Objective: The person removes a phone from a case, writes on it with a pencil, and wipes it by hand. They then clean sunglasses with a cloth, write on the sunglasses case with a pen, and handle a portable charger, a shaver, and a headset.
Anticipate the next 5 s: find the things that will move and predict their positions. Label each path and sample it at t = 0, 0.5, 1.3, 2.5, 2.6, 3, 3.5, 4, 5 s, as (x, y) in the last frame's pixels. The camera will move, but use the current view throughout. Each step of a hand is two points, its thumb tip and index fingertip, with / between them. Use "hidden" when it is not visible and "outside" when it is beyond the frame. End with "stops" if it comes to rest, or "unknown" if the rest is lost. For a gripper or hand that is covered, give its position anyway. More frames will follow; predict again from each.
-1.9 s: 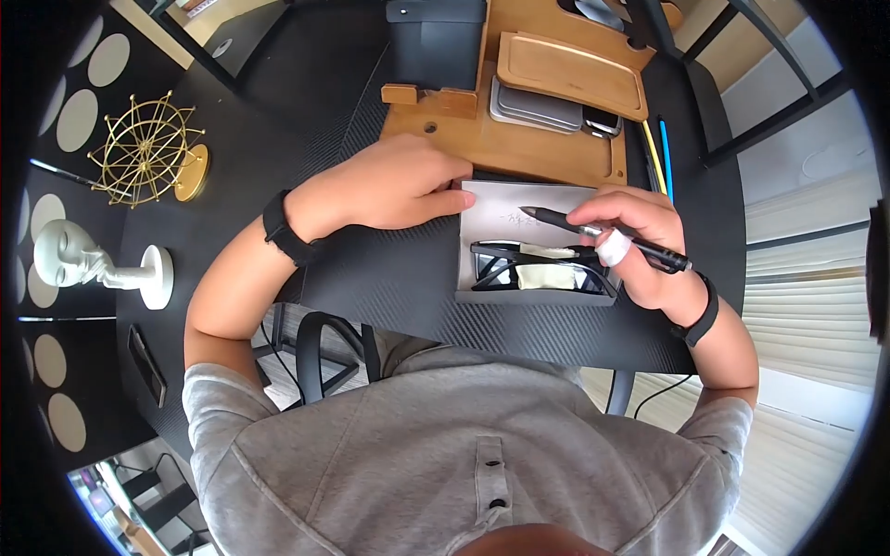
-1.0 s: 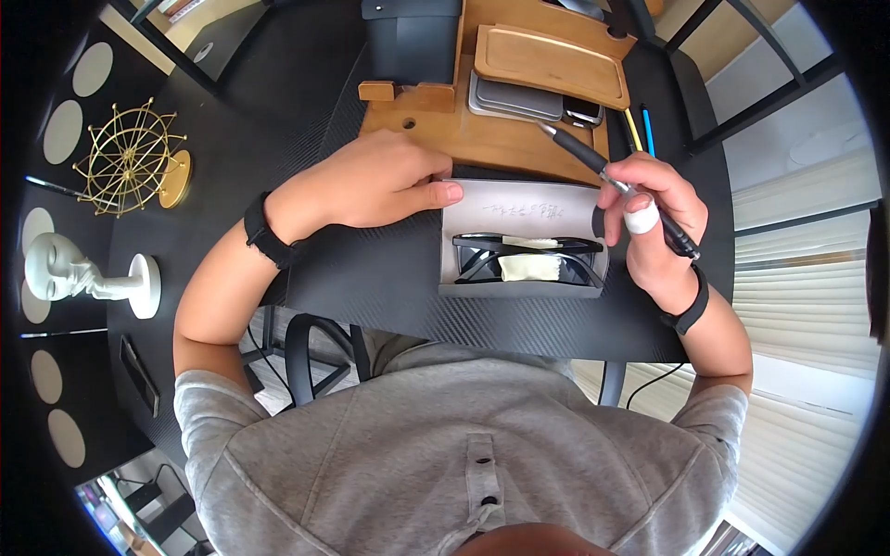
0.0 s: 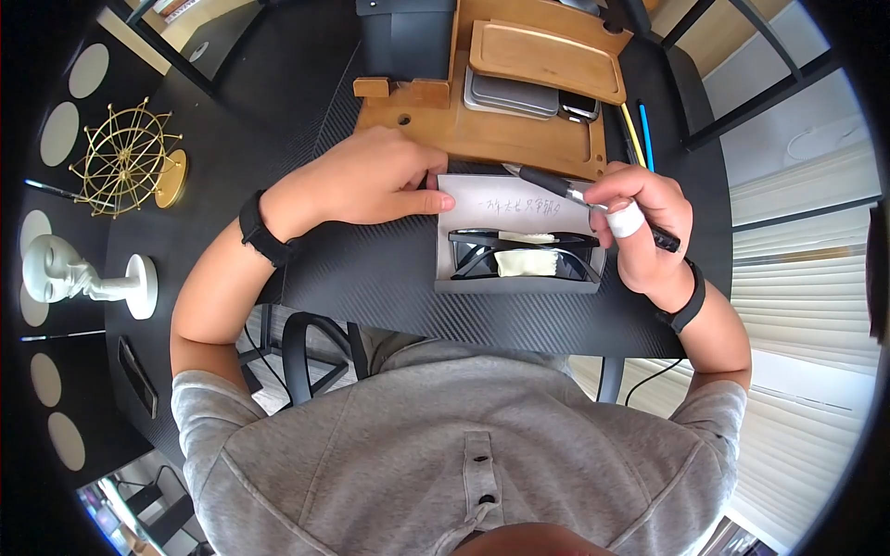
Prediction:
black and silver pen: (592, 203) (601, 211) (601, 211) (613, 200) (613, 201) (613, 198) (607, 201) (610, 203) (578, 230)
gray sunglasses case: (517, 246) (518, 246) (518, 246) (520, 252) (519, 253) (518, 253) (519, 253) (527, 256) (524, 265)
left hand: (445, 202)/(419, 186) (455, 186)/(424, 181) (453, 172)/(425, 179) (447, 215)/(422, 195) (445, 225)/(423, 197) (439, 266)/(438, 207) (439, 265)/(437, 206) (441, 267)/(463, 206) (435, 242)/(423, 208)
right hand: (601, 204)/(585, 201) (609, 208)/(594, 210) (611, 213)/(595, 210) (625, 217)/(611, 200) (625, 216)/(611, 199) (622, 211)/(607, 198) (614, 215)/(602, 199) (615, 219)/(603, 200) (578, 255)/(580, 230)

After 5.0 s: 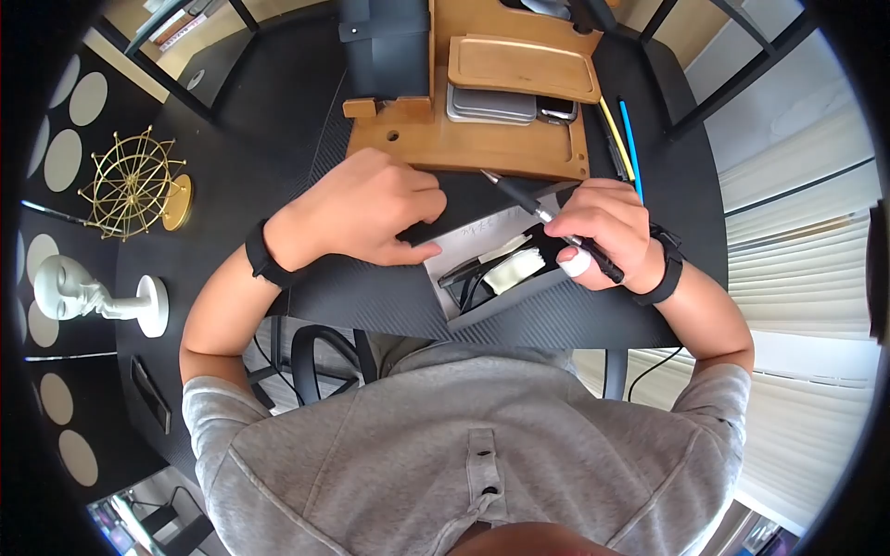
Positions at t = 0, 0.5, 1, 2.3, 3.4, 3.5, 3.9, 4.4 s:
black and silver pen: (555, 224) (559, 183) (569, 198) (547, 210) (545, 206) (545, 205) (546, 207) (550, 210)
gray sunglasses case: (509, 261) (507, 266) (510, 254) (485, 242) stops
left hand: (427, 246)/(414, 216) (447, 309)/(455, 233) (426, 273)/(460, 230) (426, 275)/(446, 212) (435, 254)/(455, 211) (434, 253)/(456, 212) (434, 261)/(458, 214) (425, 260)/(456, 212)
right hand: (558, 247)/(557, 223) (538, 246)/(545, 196) (555, 251)/(557, 208) (542, 268)/(538, 218) stops

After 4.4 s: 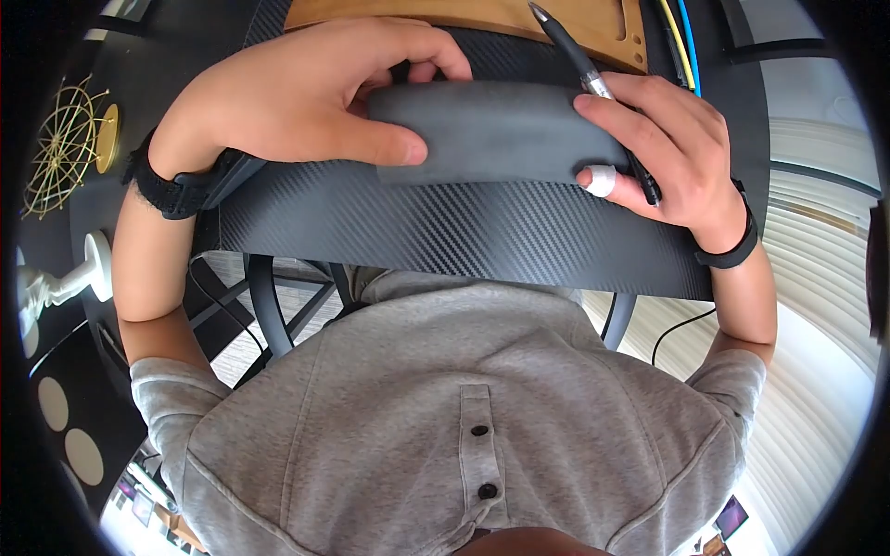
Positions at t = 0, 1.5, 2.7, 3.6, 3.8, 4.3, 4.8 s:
black and silver pen: (604, 97) (599, 100) (684, 142) (710, 109) (708, 111) (697, 126) (682, 140)
gray sunglasses case: (496, 132) (499, 139) (508, 141) (518, 82) (515, 64) (516, 88) (503, 128)
left hand: (400, 155)/(451, 83) (381, 184)/(456, 85) (441, 69)/(445, 71) (429, 13)/(452, 11) outside (422, 21)/(430, 26) (416, 71)/(437, 49)
right hand: (581, 173)/(586, 103) (583, 183)/(582, 104) (655, 252)/(658, 159) (644, 180)/(693, 137) (647, 177)/(693, 139) (643, 168)/(684, 146) (639, 183)/(665, 162)

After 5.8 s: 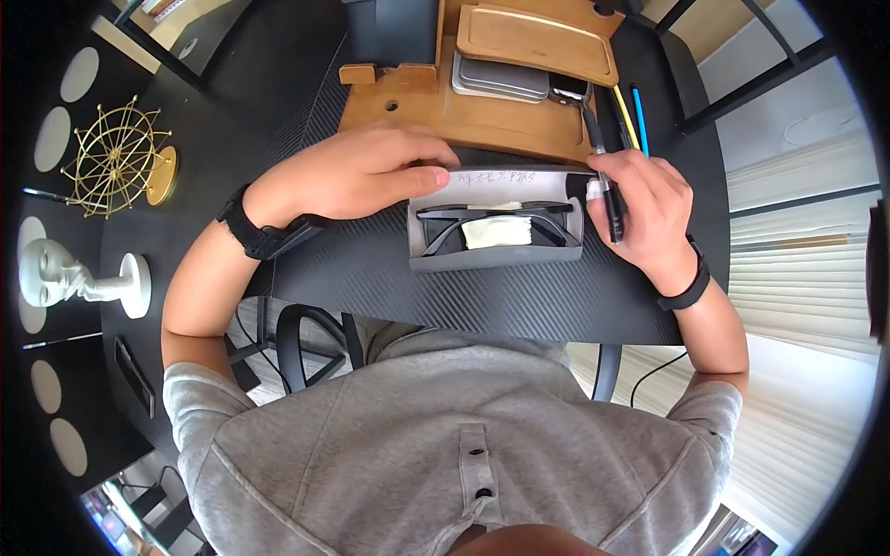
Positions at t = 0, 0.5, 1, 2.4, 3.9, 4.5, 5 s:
black and silver pen: (605, 172) (620, 175) (619, 175) (622, 177) (608, 136) stops
gray sunglasses case: (496, 222) (496, 220) (496, 219) (496, 225) (497, 232) (497, 232) (498, 194)
left hand: (440, 179)/(448, 164) (442, 191)/(450, 168) (444, 163)/(444, 162) (442, 168)/(443, 166) (438, 275)/(444, 199) (425, 259)/(440, 195) (443, 214)/(451, 155)
right hand: (601, 191)/(597, 163) (612, 185)/(606, 158) (593, 194)/(605, 171) (576, 241)/(607, 139) (598, 180)/(607, 137) (577, 223)/(593, 177) (564, 249)/(563, 180)

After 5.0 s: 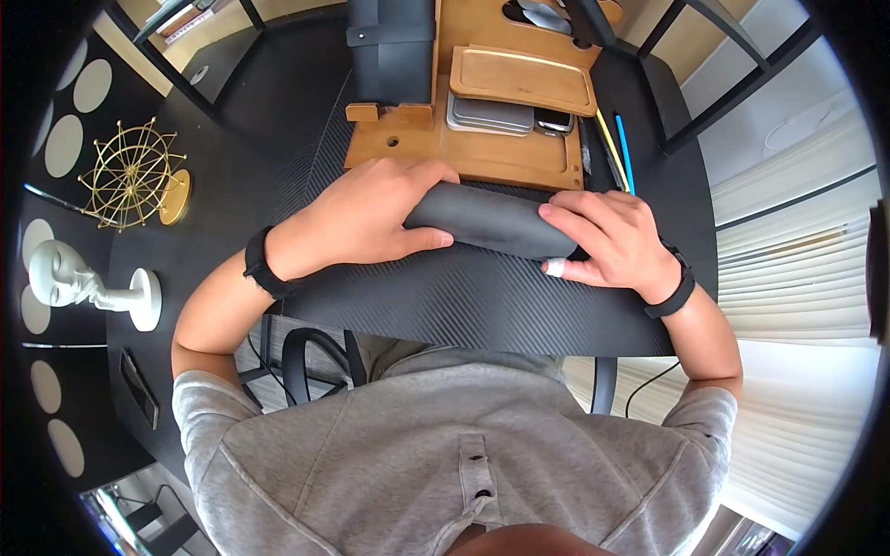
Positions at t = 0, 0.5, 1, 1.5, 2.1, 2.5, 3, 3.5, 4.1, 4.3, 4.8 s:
gray sunglasses case: (489, 221) (471, 222) (376, 213) (275, 165) (278, 149) stops
gray metallic power bank: (492, 114) (492, 114) (492, 114) (494, 114) (498, 119) (497, 128) (493, 129) (492, 131) (495, 131) (500, 132) (489, 150)
white magnetic portable charger: (487, 128) (487, 128) (487, 128) (487, 128) (487, 128) (487, 128) (485, 149) (484, 152) (486, 150) (491, 152) (478, 171)
left hand: (440, 240)/(447, 186) (411, 250)/(411, 198) (317, 250)/(304, 211) (242, 205)/(231, 178) (427, 177)/(417, 134) (450, 186)/(436, 139) (454, 212)/(439, 143) (453, 214)/(441, 138) (460, 200)/(443, 139) (462, 185)/(446, 122) (457, 189)/(439, 136)
right hand: (550, 268)/(546, 206) (550, 254)/(549, 195) (543, 168)/(528, 140) (531, 140)/(527, 131) (530, 147)/(523, 127) (529, 164)/(519, 145) (502, 173)/(498, 130) (513, 167)/(493, 126) (515, 168)/(494, 126) (513, 172)/(497, 128) (504, 188)/(483, 142)

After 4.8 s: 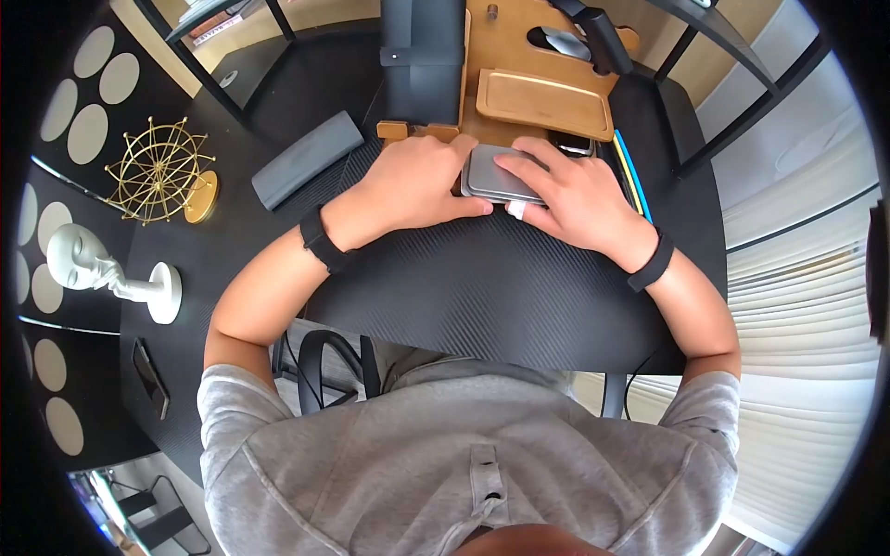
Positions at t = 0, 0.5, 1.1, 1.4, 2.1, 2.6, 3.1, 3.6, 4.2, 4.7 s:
gray metallic power bank: (510, 172) (510, 173) (541, 180) (598, 158) (605, 156) (600, 175) (549, 219) (519, 228) stops
white magnetic portable charger: (499, 192) (500, 194) (494, 179) (503, 179) (476, 216) (472, 244) (452, 266) (430, 262) stops
left hand: (479, 208)/(463, 156) (477, 212)/(466, 151) (474, 213)/(465, 154) (474, 210)/(465, 152) (458, 264)/(418, 211) (473, 308)/(415, 258) (456, 287)/(465, 233) (490, 270)/(481, 205) (488, 258)/(485, 196) (515, 252)/(501, 190)
right hand: (523, 209)/(505, 164) (529, 212)/(500, 169) (576, 210)/(534, 172) (620, 191)/(586, 146) (627, 192)/(594, 141) (623, 212)/(589, 160) (563, 257)/(542, 205) (532, 268)/(513, 216) (533, 260)/(517, 211) (539, 257)/(522, 174)

